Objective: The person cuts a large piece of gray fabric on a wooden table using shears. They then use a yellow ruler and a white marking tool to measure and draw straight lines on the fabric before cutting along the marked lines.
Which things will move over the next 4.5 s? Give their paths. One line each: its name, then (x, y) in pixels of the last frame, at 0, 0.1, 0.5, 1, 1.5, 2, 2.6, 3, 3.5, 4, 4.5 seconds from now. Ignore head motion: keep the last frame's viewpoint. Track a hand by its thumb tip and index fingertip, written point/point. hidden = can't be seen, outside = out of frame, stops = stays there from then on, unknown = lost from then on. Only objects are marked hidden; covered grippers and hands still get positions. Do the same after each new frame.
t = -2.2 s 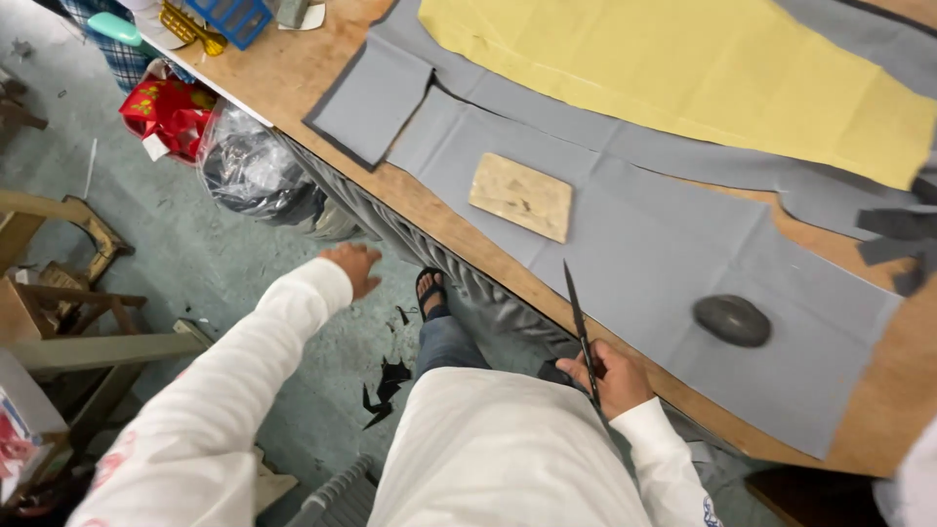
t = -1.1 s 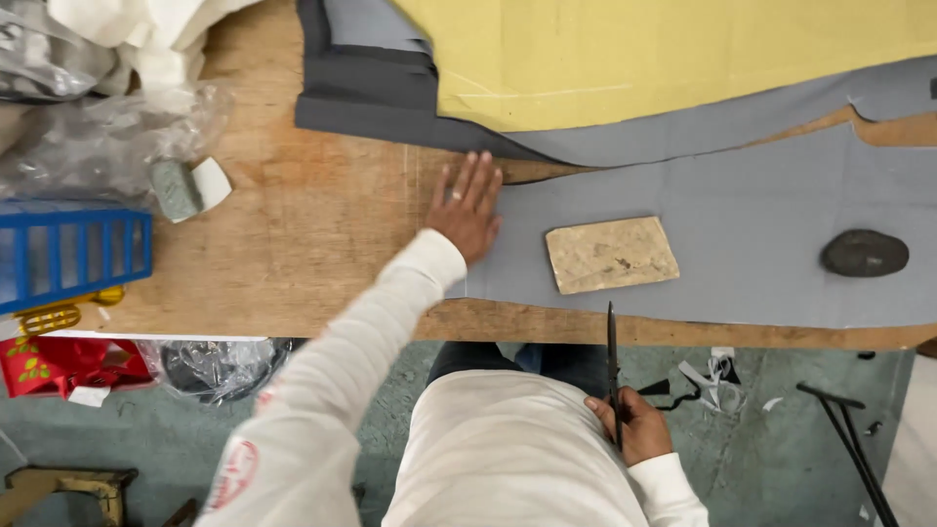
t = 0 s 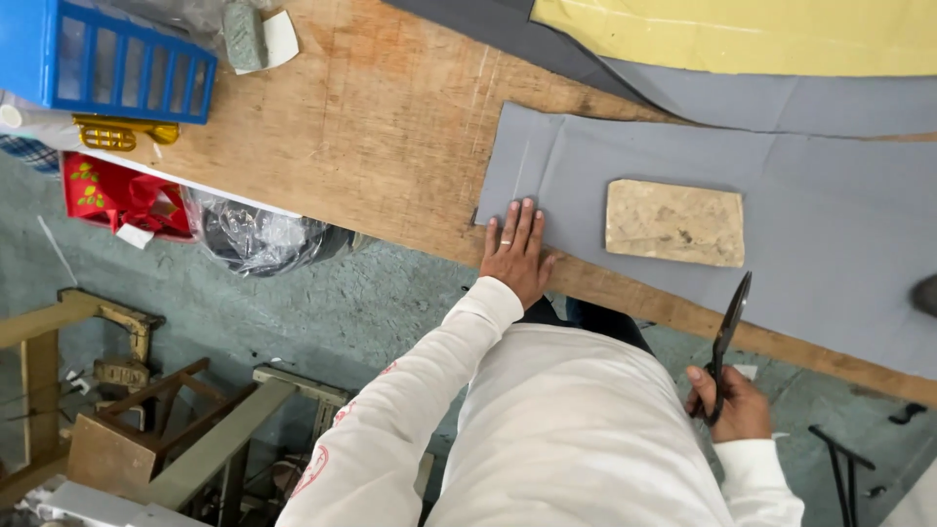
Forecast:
black tailor's shears: (723, 346) (712, 352) (699, 372) (687, 374) (758, 393) (897, 405) (600, 323) (494, 285) (466, 257) (465, 268) (582, 404)
left hand: (553, 255)/(538, 211) (536, 256)/(518, 212) (488, 251)/(470, 210) (493, 252)/(484, 212) (454, 244)/(439, 200) (636, 320)/(628, 283) (477, 223)/(469, 202) (458, 215)/(461, 202) (466, 211)/(463, 207) (426, 196)/(423, 188) (490, 274)/(502, 257)
right hand: (692, 370)/(698, 397) (681, 372)/(686, 396) (664, 386)/(673, 414) (656, 387)/(677, 414) (723, 396)/(743, 434) (854, 431)/(866, 450) (597, 356)/(594, 369) (488, 299)/(479, 322) (439, 276)/(449, 296) (438, 277)/(457, 304) (553, 393)/(571, 406)

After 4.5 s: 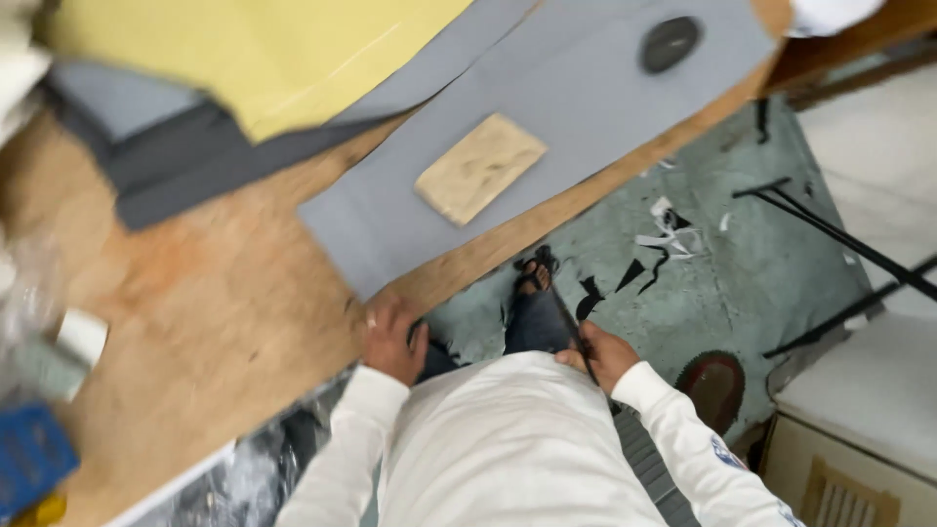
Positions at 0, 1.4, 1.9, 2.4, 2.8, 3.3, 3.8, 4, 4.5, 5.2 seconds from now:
black tailor's shears: (577, 337) outside outside outside outside outside outside outside outside outside
left hand: (423, 326)/(417, 306) (738, 89)/(723, 62) (737, 26)/(705, 9) (791, 48)/(765, 38) (782, 51)/(757, 45) (782, 45)/(761, 36) (783, 47)/(761, 38) (782, 48)/(760, 39) (781, 48)/(759, 39) (813, 95)/(791, 106)
right hand: (550, 352)/(574, 348) outside outside outside outside outside outside outside outside outside

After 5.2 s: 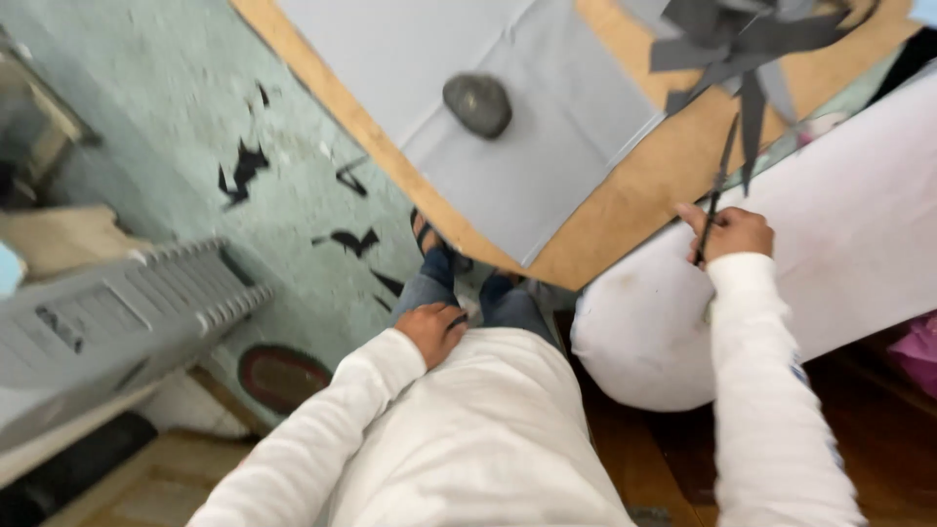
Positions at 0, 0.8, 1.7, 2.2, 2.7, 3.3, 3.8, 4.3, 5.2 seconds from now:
black tailor's shears: (717, 190) (710, 157) stops
yellow ruler: hidden hidden outside outside hidden hidden outside (379, 126) (425, 224)
left hand: (465, 325)/(462, 315) (374, 20)/outside outside outside outside outside (288, 20)/(317, 31) (344, 130)/(390, 146) (440, 228)/(431, 245)
right hand: (676, 205)/(701, 243) (622, 132)/(641, 136) (596, 51)/(583, 22) outside outside outside (376, 121)/(382, 125) (394, 247)/(399, 246) (406, 318)/(440, 282)

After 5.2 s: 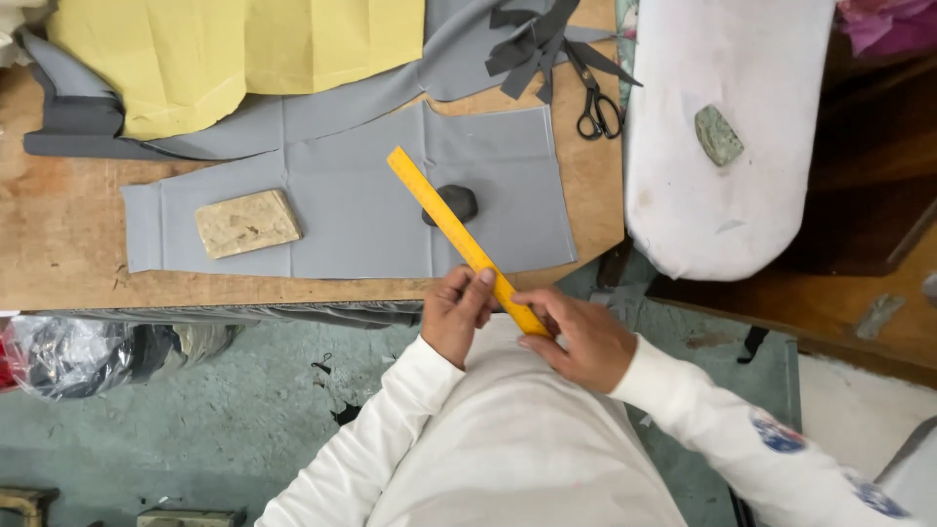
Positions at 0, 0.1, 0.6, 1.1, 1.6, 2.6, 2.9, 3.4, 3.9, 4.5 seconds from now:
yellow ruler: (467, 246) (475, 251) (424, 224) (471, 231) (528, 217) (519, 218) (520, 224) (519, 230) stops
cut gray fabric panel: (359, 205) (359, 205) (359, 205) (359, 205) (359, 205) (359, 205) (359, 205) (359, 205) (398, 211) (400, 205)
left hand: (486, 272)/(493, 290) (476, 267)/(484, 283) (428, 245)/(428, 255) (469, 261)/(469, 263) (505, 246)/(501, 235) (494, 247)/(532, 223) (492, 248)/(538, 229) (489, 247)/(538, 234) (489, 249)/(538, 254) (490, 246)/(537, 238)
right hand: (524, 341)/(519, 297) (503, 341)/(506, 287) (550, 330)/(551, 318) (655, 173)/(664, 166) (565, 275)/(566, 275) (518, 288)/(527, 289) (516, 292)/(526, 297) (568, 260)/(574, 260) (557, 237)/(563, 239) (517, 290)/(530, 297)

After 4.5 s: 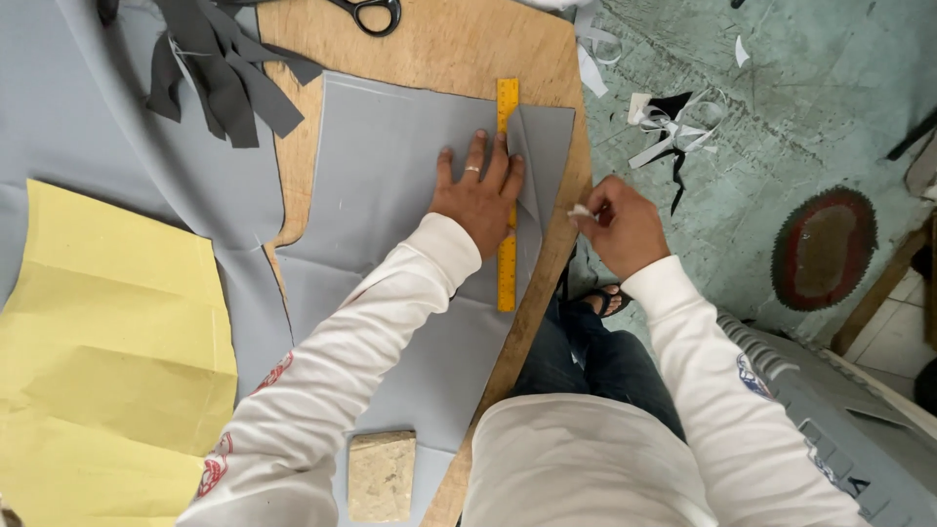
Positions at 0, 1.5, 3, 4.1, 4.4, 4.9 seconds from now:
yellow ruler: (507, 196) (507, 196) (507, 196) (507, 196) (507, 196) (514, 257)
white tailor's chalk: (580, 212) (563, 139) (546, 176) (550, 228) (543, 249) (543, 262)
cut gray fabric panel: (417, 337) (414, 347) (373, 309) stops
left hand: (505, 231)/(517, 162) (505, 233)/(514, 154) (526, 260)/(520, 188) (532, 275)/(523, 204) (532, 273)/(523, 205) (529, 286)/(522, 224)
right hand: (575, 213)/(591, 199) (554, 159)/(555, 159) (543, 178)/(540, 171) (550, 229)/(546, 226) (550, 242)/(544, 238) (547, 248)/(541, 240)

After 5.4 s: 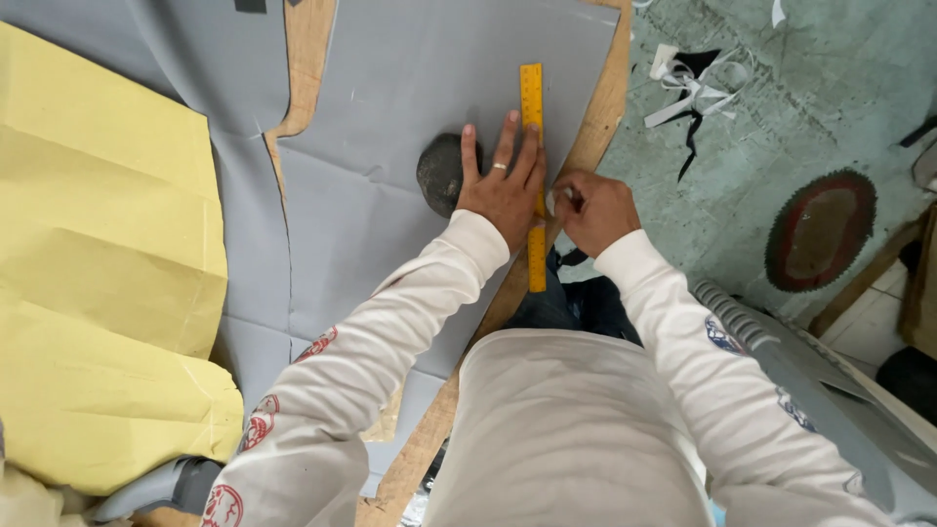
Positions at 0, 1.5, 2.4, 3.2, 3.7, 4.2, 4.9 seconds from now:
yellow ruler: (536, 177) (740, 51) (724, 19) (383, 150) (306, 308) stops
white tailor's chalk: (555, 201) (781, 183) (760, 165) (537, 191) (486, 166) stops
dark round stone: (445, 173) (445, 173) (392, 235) (395, 245) stops
left hand: (542, 217)/(545, 146) (563, 94)/(548, 94) (423, 239)/(365, 221) (455, 190)/(454, 185) (397, 305)/(357, 326) (429, 48)/(377, 82) (380, 71)/(346, 127)
right hand: (562, 195)/(557, 184) (790, 172)/(778, 169) (771, 155)/(761, 152) (535, 181)/(531, 174) outside outside outside

